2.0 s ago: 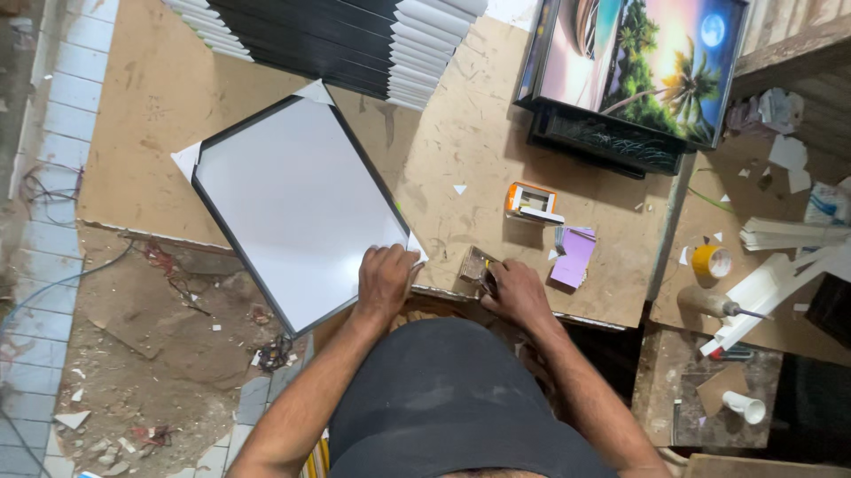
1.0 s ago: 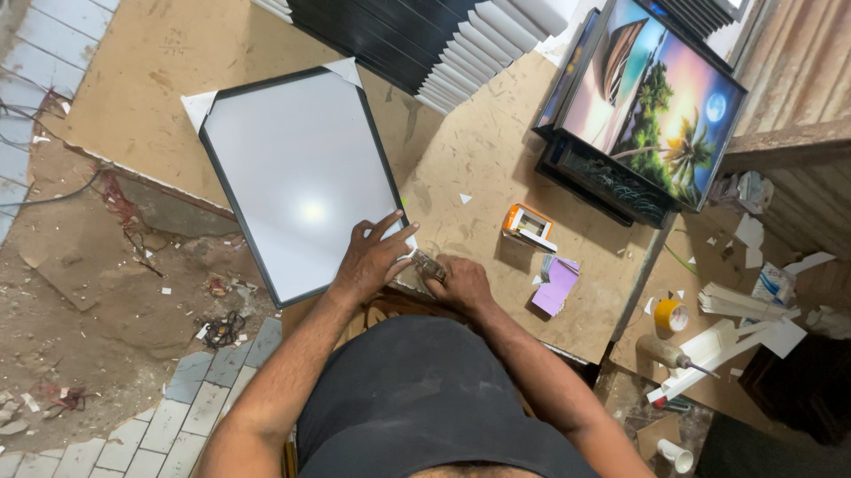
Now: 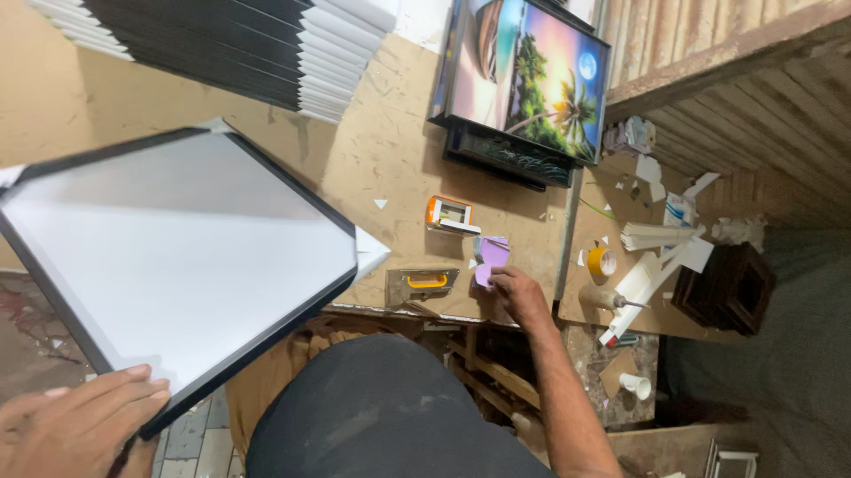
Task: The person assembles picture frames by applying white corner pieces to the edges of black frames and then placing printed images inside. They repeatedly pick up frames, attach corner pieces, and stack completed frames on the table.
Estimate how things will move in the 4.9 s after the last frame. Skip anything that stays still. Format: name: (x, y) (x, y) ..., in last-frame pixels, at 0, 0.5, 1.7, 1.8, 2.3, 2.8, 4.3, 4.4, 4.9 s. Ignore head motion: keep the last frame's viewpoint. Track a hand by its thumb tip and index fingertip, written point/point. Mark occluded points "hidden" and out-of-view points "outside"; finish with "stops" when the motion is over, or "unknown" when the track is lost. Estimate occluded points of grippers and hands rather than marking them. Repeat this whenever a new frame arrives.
black-framed sunset boats picture: (179, 266) (87, 474) (208, 361) (208, 361) (210, 372) (325, 311) (210, 218) (206, 216) (49, 143)
metal staple gun with yellow handle: (422, 284) (422, 284) (422, 284) (422, 284) (422, 284) (422, 284) (379, 258) (380, 259) (414, 227)
white card corner protector: (370, 250) outside hidden hidden hidden hidden (289, 108) (284, 106) hidden
purple-backed white card corner protector: (491, 263) (479, 276) (382, 314) (354, 296) (401, 343) (390, 285) (351, 242) (351, 240) (314, 216)
left hand: (152, 421)/(159, 392) outside (320, 357)/(293, 385) (333, 370)/(303, 382) (388, 402)/(363, 365) (428, 324)/(434, 270) (359, 255)/(354, 241) (352, 259)/(347, 231) (191, 208)/(158, 180)
right hand: (495, 286)/(489, 275) (487, 297)/(495, 296) (393, 331)/(412, 320) (393, 328)/(411, 320) (396, 336)/(390, 341) (469, 247)/(474, 248) (369, 268)/(380, 255) (372, 270)/(388, 257) (340, 217)/(357, 165)

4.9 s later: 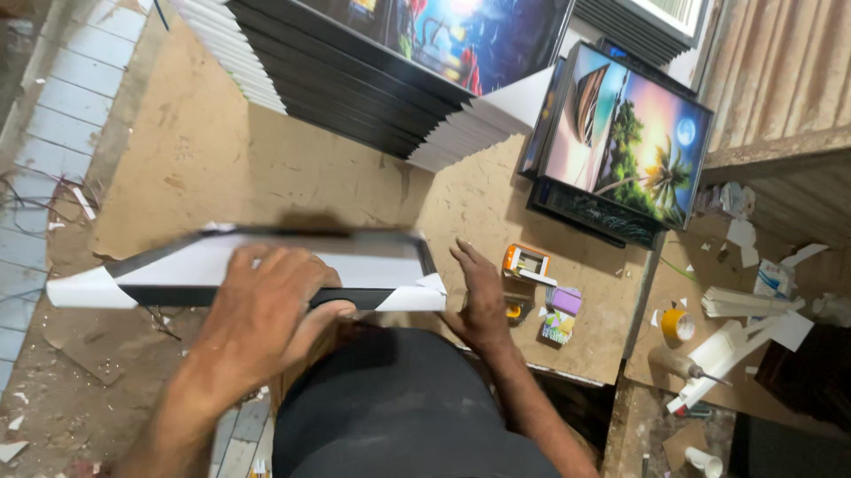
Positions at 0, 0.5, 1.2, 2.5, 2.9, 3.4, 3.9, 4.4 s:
black-framed sunset boats picture: (273, 270) (369, 20) outside outside outside outside stops
black-framed palm beach picture: (625, 135) (625, 135) (625, 135) (625, 135) (625, 135) (625, 135) (625, 135) (536, 252)
white card corner protector: hidden hidden outside (497, 33) (499, 40) (487, 62) stops
purple-backed white card corner protector: (415, 297) outside hidden hidden hidden hidden hidden hidden
left hand: (345, 313)/(325, 288) outside outside outside outside (260, 98)/(233, 62) (347, 233)/(346, 221) (453, 265)/(448, 252)
right hand: (435, 299)/(457, 262) (548, 154)/(543, 142) (625, 20)/outside (462, 115)/(473, 116) (456, 114)/(460, 115) (475, 131)/(493, 109) (582, 167)/(566, 159) (599, 337)/(586, 325)

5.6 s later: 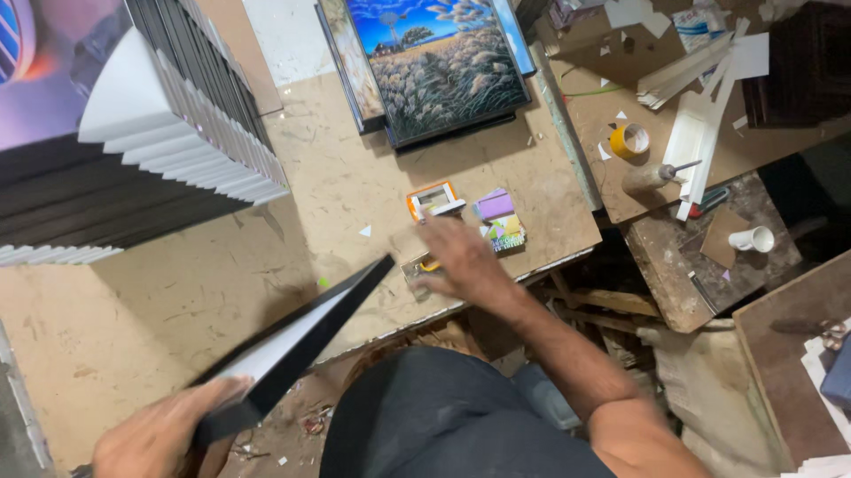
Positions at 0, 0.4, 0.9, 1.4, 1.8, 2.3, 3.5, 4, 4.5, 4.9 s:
black-framed palm beach picture: (286, 352) (199, 380) (184, 382) (172, 364) (151, 363) (152, 364) (161, 405) (232, 329) (235, 332) (243, 331)
metal staple gun with yellow handle: (425, 271) (425, 271) (425, 271) (425, 271) (425, 271) (425, 271) (425, 271) (416, 283) (358, 306) (345, 308)
pattern-backed white card corner protector: (505, 235) (500, 238) (498, 240) (521, 188) (326, 277) (307, 297) (295, 323) (358, 295) (365, 294) (366, 292)
left hand: (222, 435)/(228, 380) (255, 357)/(276, 322) (302, 333)/(296, 299) (295, 309)/(283, 285) (297, 307)/(273, 270) (281, 301)/(262, 298) (281, 341)/(271, 314) (343, 313)/(336, 309) (342, 315)/(331, 300) (341, 313)/(331, 302)
right hand: (414, 290)/(416, 228) (509, 246)/(498, 237) (500, 255)/(495, 238) (518, 213)/(523, 211) (338, 284)/(347, 270) (320, 297)/(323, 281) (319, 290)/(332, 285) (428, 305)/(426, 278) (378, 317)/(384, 300) (367, 317)/(373, 301)

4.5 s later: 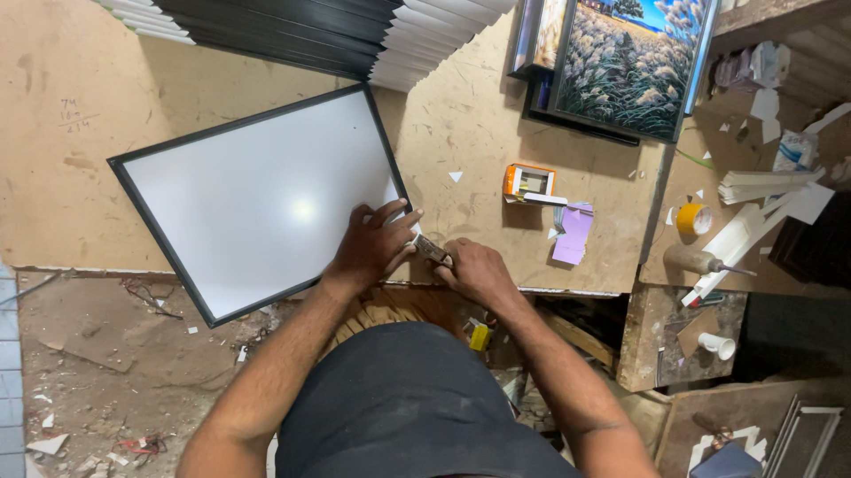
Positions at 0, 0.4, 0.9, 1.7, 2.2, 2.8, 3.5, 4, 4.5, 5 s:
black-framed palm beach picture: (259, 202) (262, 207) (262, 204) (267, 357) (182, 475) (190, 441) outside (208, 255) (227, 217) (218, 223)
metal staple gun with yellow handle: (433, 252) (433, 253) (506, 259) (493, 299) (493, 299) (493, 299) (493, 299) (480, 258) (436, 263) (389, 273)
pattern-backed white card corner protector: (414, 234) (414, 235) (414, 233) (442, 263) (426, 414) hidden hidden (235, 89) (227, 73) (224, 73)
purple-backed white card corner protector: (573, 235) (573, 235) (573, 235) (579, 229) (504, 292) (351, 345) (376, 415) (359, 269) (380, 247) (380, 247)
left hand: (417, 253)/(414, 234) (417, 251)/(412, 235) (223, 305)/(237, 295) (224, 427)/(211, 377) (329, 449)/(259, 418) (329, 436)/outside outside/(380, 469) (366, 306)/(355, 286) (383, 269)/(374, 256) (380, 270)/(372, 259)
right hand: (440, 271)/(451, 256) (432, 265)/(444, 253) (508, 261)/(536, 244) (583, 247)/(591, 249) (533, 333)/(546, 319) (394, 364)/(411, 360) (341, 407)/(380, 409) (466, 275)/(478, 238) (441, 271)/(453, 258) (399, 280)/(409, 260)

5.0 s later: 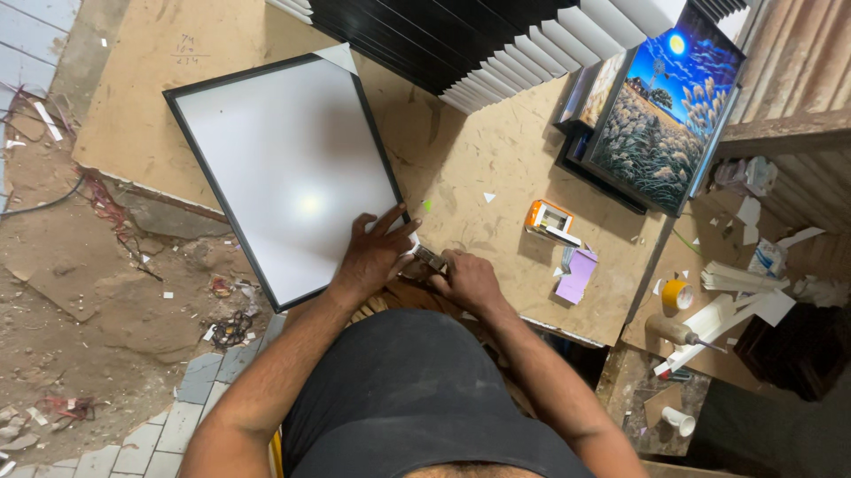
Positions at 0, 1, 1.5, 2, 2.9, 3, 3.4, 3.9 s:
black-framed palm beach picture: (286, 179) (285, 195) (403, 299) (380, 269) (365, 275) (371, 277) (427, 269) (335, 197)
metal staple gun with yellow handle: (431, 260) (521, 280) (521, 280) (521, 280) hidden hidden hidden (491, 264)
pattern-backed white card corner protector: (338, 56) (348, 67) hidden hidden hidden hidden hidden (227, 108)
purple-backed white card corner protector: (412, 243) (450, 231) (578, 298) hidden hidden hidden hidden (446, 109)
purple-backed white card corner protector: (576, 276) (583, 277) (591, 271) (544, 257) (516, 288) (517, 298) (519, 293) (450, 237)
left hand: (413, 260)/(409, 248) (248, 342)/(249, 326) (393, 347)/(368, 308) (529, 323)/(538, 247) (503, 329)/(513, 308) (514, 333)/(526, 304) (542, 324)/(584, 281) (457, 255)/(457, 236)
right hand: (427, 275)/(440, 259) (578, 300)/(581, 287) (605, 279)/(609, 283) (597, 284)/(626, 276) (536, 303)/(553, 276) (541, 282)/(530, 281) (541, 242)/(532, 273) (484, 291)/(504, 261)

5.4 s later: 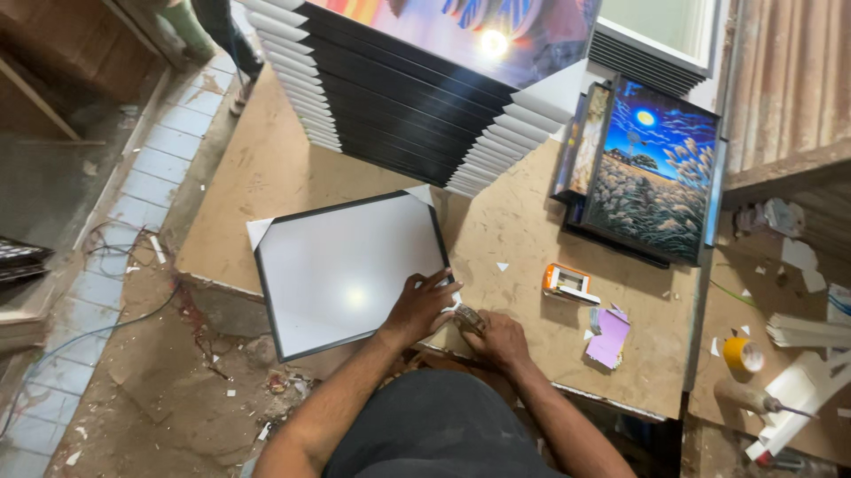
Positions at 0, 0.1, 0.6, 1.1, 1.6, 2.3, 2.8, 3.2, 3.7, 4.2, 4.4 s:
black-framed palm beach picture: (352, 272) (350, 275) (353, 266) (353, 277) (358, 339) (325, 325) (339, 322) (361, 311) (370, 321) (396, 352) (415, 355)
metal staple gun with yellow handle: (469, 320) (469, 321) (516, 339) (527, 346) (527, 346) (527, 346) (527, 346) hidden hidden hidden hidden
pattern-backed white card corner protector: (258, 231) (256, 233) (256, 234) (253, 238) (181, 388) (146, 345) (199, 337) (219, 330) (247, 328) (295, 354) (319, 365)
purple-backed white card corner protector: (452, 297) (452, 298) (453, 304) (491, 276) (511, 293) (478, 321) hidden hidden hidden hidden hidden
purple-backed white card corner protector: (608, 337) (608, 337) (608, 337) (613, 333) (611, 333) (615, 319) (494, 293) (434, 308) (422, 306) (472, 361) (475, 372)
left hand: (458, 314)/(453, 303) (458, 316)/(455, 300) (333, 348)/(331, 331) (271, 379)/(272, 356) (337, 365)/(327, 320) (352, 330)/(348, 290) (422, 329)/(413, 270) (426, 325)/(402, 279) (439, 339)/(430, 327) (471, 387)/(472, 364) (482, 398)/(497, 352)
right hand: (460, 327)/(472, 317) (459, 328)/(471, 319) (512, 348)/(535, 339) (604, 353)/(603, 341) (597, 359)/(600, 342) (616, 326)/(622, 328) (538, 317)/(550, 288) (464, 316)/(493, 302) (469, 329)/(500, 314) (481, 326)/(477, 348) (476, 342)/(477, 371)

